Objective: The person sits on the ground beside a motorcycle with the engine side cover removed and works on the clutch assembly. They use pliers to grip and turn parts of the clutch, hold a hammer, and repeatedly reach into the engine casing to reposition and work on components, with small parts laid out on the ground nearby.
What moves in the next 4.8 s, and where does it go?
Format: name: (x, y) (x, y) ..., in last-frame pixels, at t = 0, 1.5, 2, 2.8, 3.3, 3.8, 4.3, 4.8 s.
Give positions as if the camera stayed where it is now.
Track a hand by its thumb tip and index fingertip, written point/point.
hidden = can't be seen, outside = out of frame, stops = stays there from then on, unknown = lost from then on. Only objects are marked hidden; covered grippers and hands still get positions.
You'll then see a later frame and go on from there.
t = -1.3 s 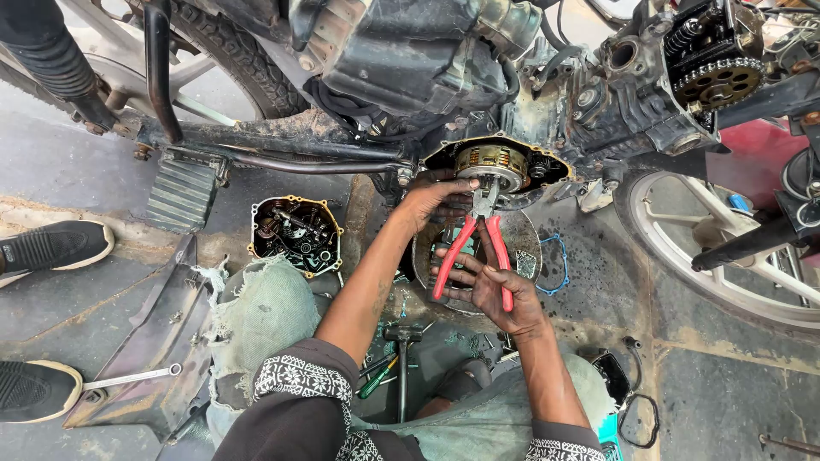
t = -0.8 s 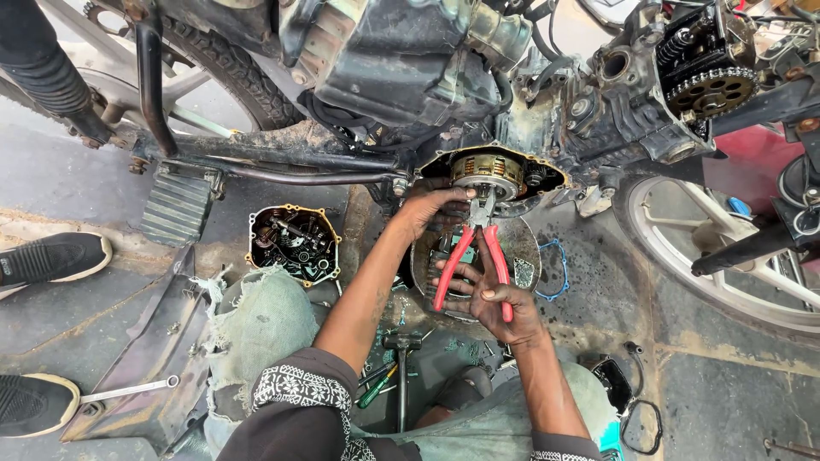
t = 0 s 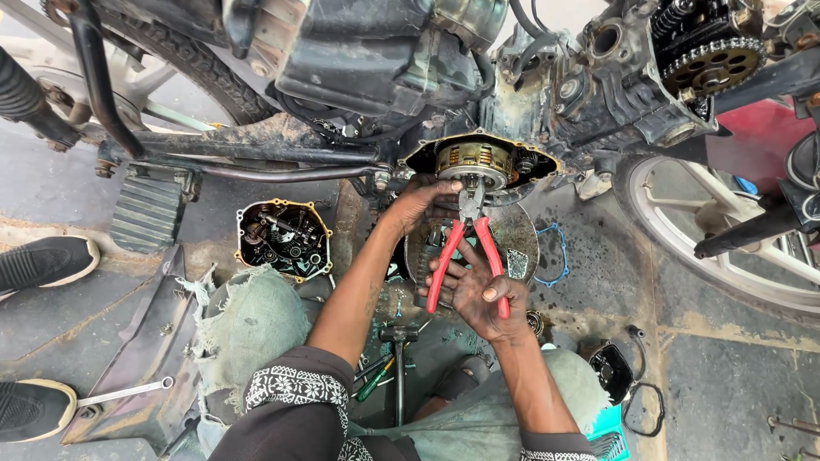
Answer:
red-handled pliers: (469, 239) (457, 343) (433, 362) (430, 340) stops
blue-handled metal punch: hidden hidden hidden (395, 328) (569, 283) (549, 238) (547, 227) (552, 219)
right hand: (493, 299)/(448, 235) (447, 357)/(443, 349) (451, 380)/(445, 353) (374, 294)/(367, 293) (603, 269)/(581, 271) (550, 247)/(553, 237) (541, 234)/(548, 223) (543, 220)/(550, 212)

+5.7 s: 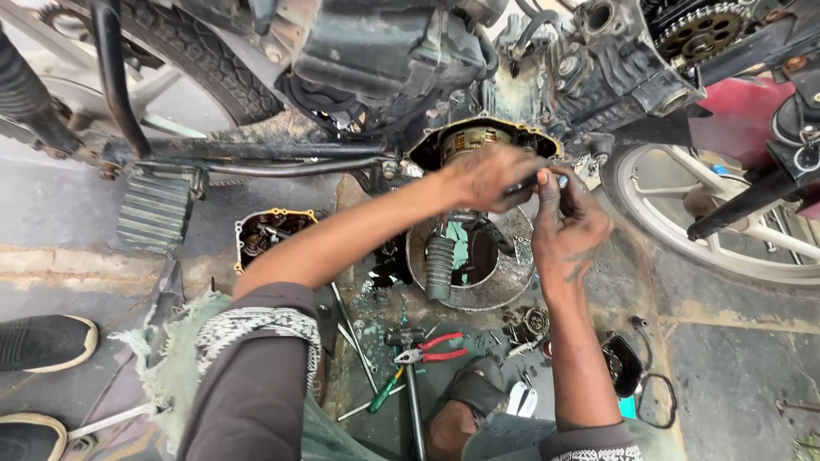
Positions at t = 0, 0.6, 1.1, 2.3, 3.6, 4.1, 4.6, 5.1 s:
red-handled pliers: (432, 350) (432, 350) (430, 367) (649, 268) (586, 321) (447, 402) (419, 374) (435, 398)
steel hammer: (411, 382) (411, 382) (411, 382) (411, 382) (411, 382) (411, 382) (411, 382) (400, 363)
blue-handled metal punch: (541, 179) (541, 209) hidden (538, 199) (526, 257) (537, 240) stops
right hand: (543, 173)/(548, 166) (533, 214)/(551, 204) (447, 372)/(438, 349) (582, 262)/(643, 236) (571, 324)/(598, 296) (444, 422)/(464, 408) (404, 396)/(422, 388) (403, 381)/(409, 389)

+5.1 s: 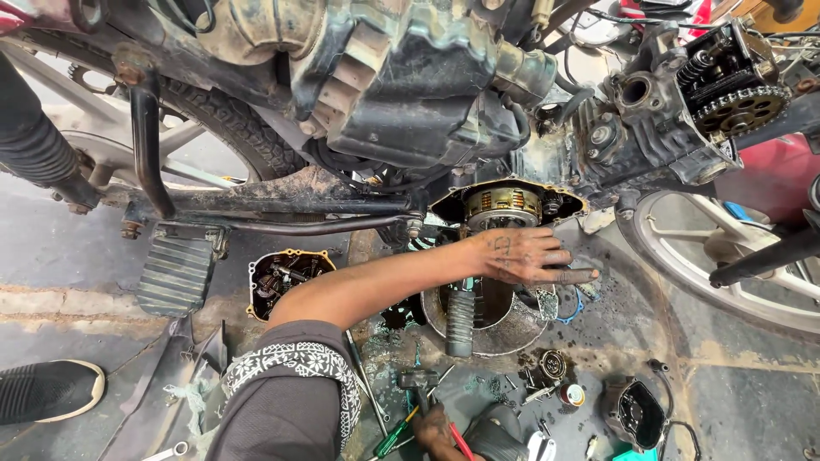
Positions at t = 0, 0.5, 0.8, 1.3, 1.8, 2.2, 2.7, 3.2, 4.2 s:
steel hammer: (424, 405) (498, 397) (541, 419) (615, 399) (655, 350) (707, 379) (695, 398) (657, 389) (643, 340)
blue-handled metal punch: (574, 284) (586, 275) (586, 274) (588, 261) (589, 259) (579, 260) (564, 281) (568, 282) (580, 261)
left hand: (552, 275)/(596, 278) (563, 272)/(607, 268) (560, 265)/(604, 262) (563, 261)/(593, 250) (568, 267)/(586, 246) (565, 263)/(581, 243) (543, 279)/(573, 273) (542, 271)/(579, 268) (559, 269)/(582, 248)
right hand: (417, 411)/(422, 419) (495, 406)/(484, 411) (545, 412)/(526, 416) (589, 392)/(578, 386) (642, 347)/(604, 337) (714, 385)/(653, 376) (702, 385)/(637, 380) (680, 375)/(626, 377) (640, 352)/(589, 347)

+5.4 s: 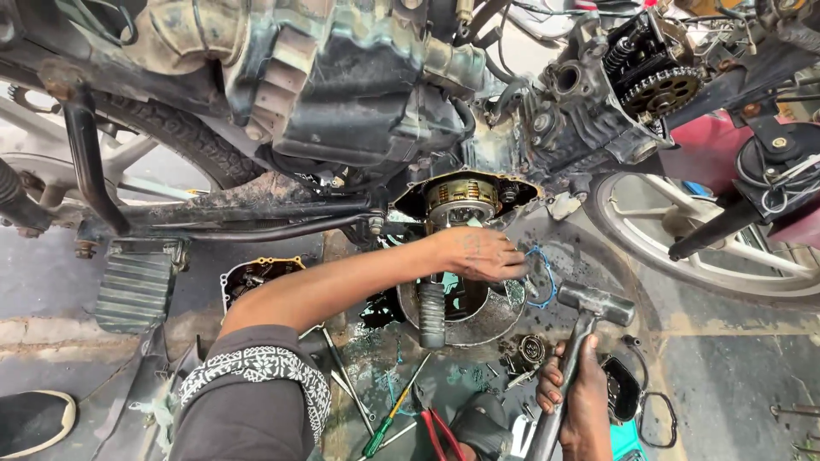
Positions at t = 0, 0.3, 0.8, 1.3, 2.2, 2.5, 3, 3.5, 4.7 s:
steel hammer: (574, 352) (566, 346) (561, 350) (586, 362) (616, 369) (568, 356) (592, 362) (571, 342) (572, 343)
blue-handled metal punch: (524, 279) (524, 276) (529, 268) (531, 269) (527, 258) (520, 266) (532, 272) (540, 256) (531, 270)
left hand: (503, 269)/(522, 263) (503, 267)/(521, 260) (499, 260)/(528, 254) (498, 259)/(529, 253) (484, 253)/(524, 245) (494, 256)/(518, 248) (511, 272)/(531, 256) (507, 257)/(534, 240) (507, 266)/(530, 251)
right hand: (597, 338)/(557, 349) (587, 336)/(549, 348) (594, 339)/(551, 343) (624, 350)/(580, 345) (665, 364)/(616, 354) (594, 333)/(555, 347) (628, 345)/(586, 353) (596, 336)/(553, 339) (601, 332)/(558, 342)

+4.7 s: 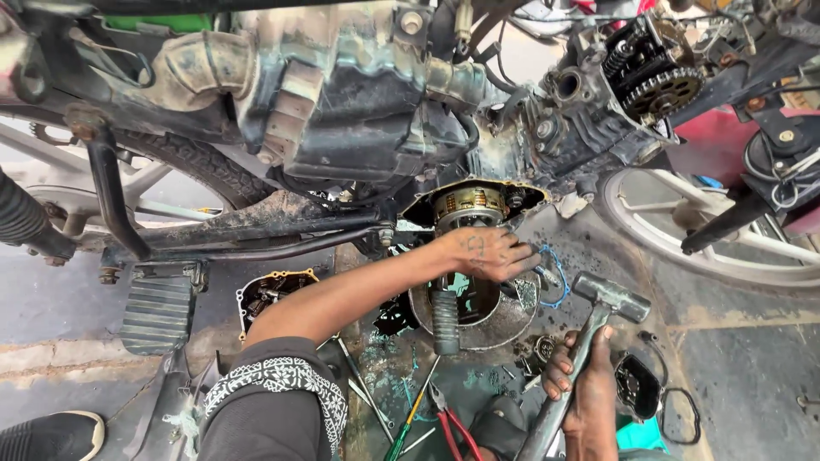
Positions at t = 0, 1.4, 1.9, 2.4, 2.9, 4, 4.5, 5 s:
steel hammer: (584, 343) (610, 361) (565, 340) (566, 337) (562, 339) (459, 264) (487, 267) (486, 282)
blue-handled metal punch: (539, 271) (521, 277) (530, 271) (514, 283) (529, 270) (433, 208) (427, 210) (467, 243)
left hand: (515, 269)/(537, 253) (496, 268)/(522, 259) (507, 262)/(524, 251) (500, 269)/(516, 259) (503, 260)/(527, 249) (458, 222)/(432, 226) (446, 228)/(429, 229) (471, 250)/(462, 240)
right hand: (612, 331)/(570, 342) (648, 347)/(601, 353) (591, 330)/(551, 343) (591, 328)/(552, 339) (584, 326)/(547, 338) (462, 239)/(463, 219) (474, 252)/(483, 240) (485, 262)/(488, 249)

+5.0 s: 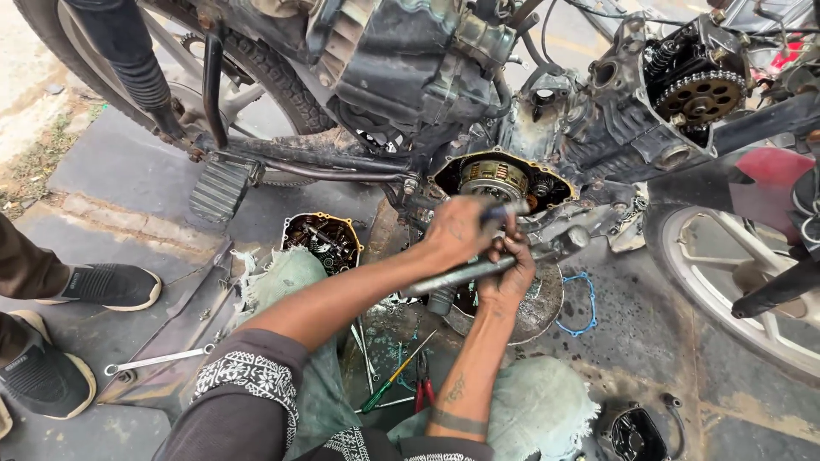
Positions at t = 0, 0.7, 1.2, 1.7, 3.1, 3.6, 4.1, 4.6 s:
steel hammer: (506, 261) (569, 294) (566, 288) (572, 270) (590, 370) (584, 343) (630, 361) (656, 378)
blue-handled metal punch: (495, 213) (552, 238) (539, 240) (540, 230) (557, 251) (565, 246) stops
left hand: (496, 219)/(491, 210) (545, 238)/(560, 225) (543, 228)/(554, 221) (547, 227)/(561, 212) (549, 261)/(565, 237) (555, 258)/(568, 231) (554, 257)/(568, 228) (546, 252)/(566, 225)
right hand: (510, 242)/(517, 232) (555, 263)/(565, 256) (545, 258)/(555, 254) (543, 244)/(553, 239) (596, 342)/(582, 336) (580, 329)/(573, 317) (643, 349)/(613, 338) (659, 366)/(610, 350)

